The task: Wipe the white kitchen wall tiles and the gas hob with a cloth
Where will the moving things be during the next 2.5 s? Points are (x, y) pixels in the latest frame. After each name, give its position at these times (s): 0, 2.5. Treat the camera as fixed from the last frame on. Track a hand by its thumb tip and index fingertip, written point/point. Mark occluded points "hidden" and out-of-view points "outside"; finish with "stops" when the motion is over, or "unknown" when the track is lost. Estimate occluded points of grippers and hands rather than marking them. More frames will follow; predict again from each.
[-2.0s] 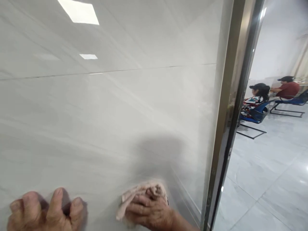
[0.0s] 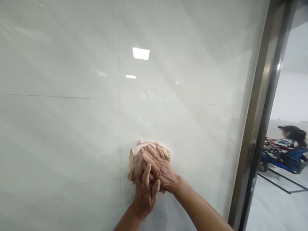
beige cloth with purple patch: (148, 158) (230, 110)
left hand: (157, 183)/(150, 169) (249, 107)/(246, 97)
right hand: (145, 171)/(141, 155) (253, 132)/(257, 122)

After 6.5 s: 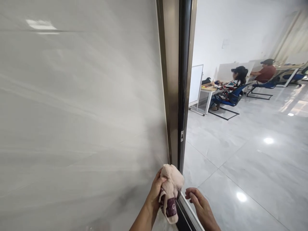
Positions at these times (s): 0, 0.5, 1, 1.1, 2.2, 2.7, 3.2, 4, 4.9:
beige cloth with purple patch: (170, 191) (175, 192) (166, 145) (164, 132) (170, 83) (174, 181) (168, 188) (151, 209) (141, 204)
right hand: (188, 194)/(186, 199) (188, 186)/(179, 187) (164, 142)/(161, 142) (156, 136)/(160, 135) (156, 82)/(170, 80) (170, 175)/(169, 170) unknown

